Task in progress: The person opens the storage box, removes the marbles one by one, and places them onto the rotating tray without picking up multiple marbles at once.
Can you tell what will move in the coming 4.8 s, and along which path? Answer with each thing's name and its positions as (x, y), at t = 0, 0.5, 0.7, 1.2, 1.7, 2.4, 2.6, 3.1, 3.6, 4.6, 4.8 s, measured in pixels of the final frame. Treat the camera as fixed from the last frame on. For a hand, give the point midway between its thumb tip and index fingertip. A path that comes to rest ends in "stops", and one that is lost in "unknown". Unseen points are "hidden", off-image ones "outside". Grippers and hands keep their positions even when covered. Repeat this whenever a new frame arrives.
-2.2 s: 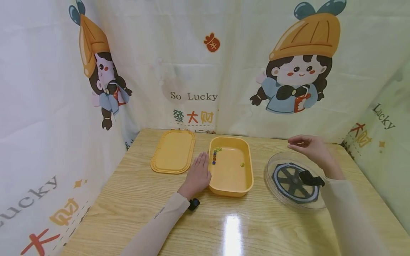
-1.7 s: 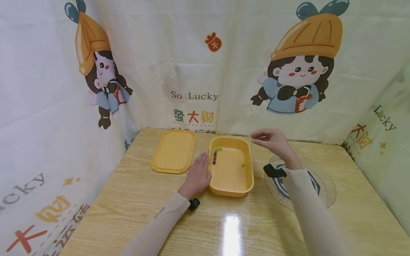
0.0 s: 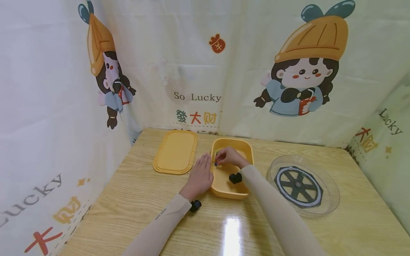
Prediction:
blue glass marble: (216, 165) (216, 166) (215, 167) (216, 168) (217, 162) (233, 150) (245, 152) (280, 159) (286, 171) (284, 179) (285, 181)
right hand: (216, 164) (215, 168) (214, 170) (214, 170) (216, 164) (233, 151) (244, 153) (279, 160) (288, 174) (286, 182) (286, 183)

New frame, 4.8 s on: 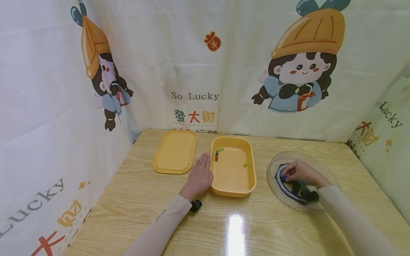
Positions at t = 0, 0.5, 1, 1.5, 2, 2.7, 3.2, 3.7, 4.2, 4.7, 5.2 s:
right hand: (286, 180) (287, 176) (276, 160) (251, 146) (230, 144) (218, 153) (217, 159) (217, 161) (215, 165) stops

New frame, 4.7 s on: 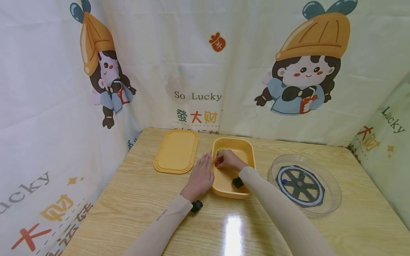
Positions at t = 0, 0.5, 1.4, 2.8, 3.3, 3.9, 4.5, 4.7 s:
red glass marble: (217, 164) (217, 163) (228, 144) (291, 167) (293, 173) (293, 176) stops
right hand: (215, 168) (215, 167) (227, 145) (292, 170) (295, 176) (295, 181) (296, 180) (296, 176)

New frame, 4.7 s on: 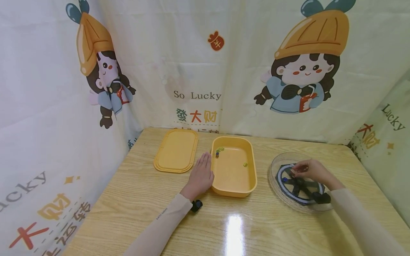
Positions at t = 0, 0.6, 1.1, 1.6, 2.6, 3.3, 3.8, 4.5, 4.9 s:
right hand: (296, 175) (291, 161) (274, 149) (253, 141) (222, 146) (218, 154) (218, 156) (216, 160) (215, 162)

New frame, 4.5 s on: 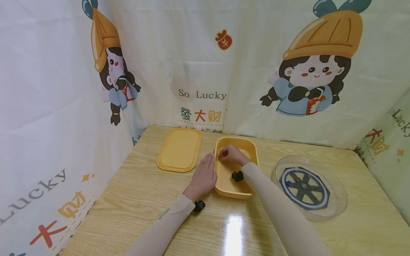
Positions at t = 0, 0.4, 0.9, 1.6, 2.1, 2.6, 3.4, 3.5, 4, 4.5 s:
amber glass marble: (220, 158) (219, 159) (219, 159) (224, 149) (233, 146) (253, 148) (289, 160) (293, 164) (309, 176) (312, 181)
right hand: (220, 160) (219, 162) (219, 161) (223, 150) (233, 148) (253, 150) (289, 163) (294, 165) (310, 178) (314, 182)

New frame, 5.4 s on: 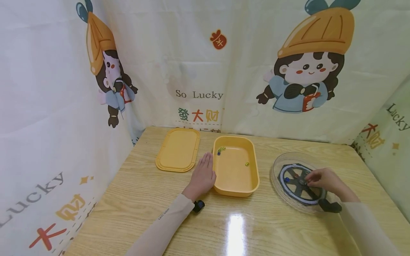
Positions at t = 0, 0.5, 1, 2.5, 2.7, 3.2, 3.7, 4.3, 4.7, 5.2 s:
right hand: (310, 186) (311, 186) (317, 169) (235, 139) (229, 141) (221, 147) (220, 153) (219, 155) stops

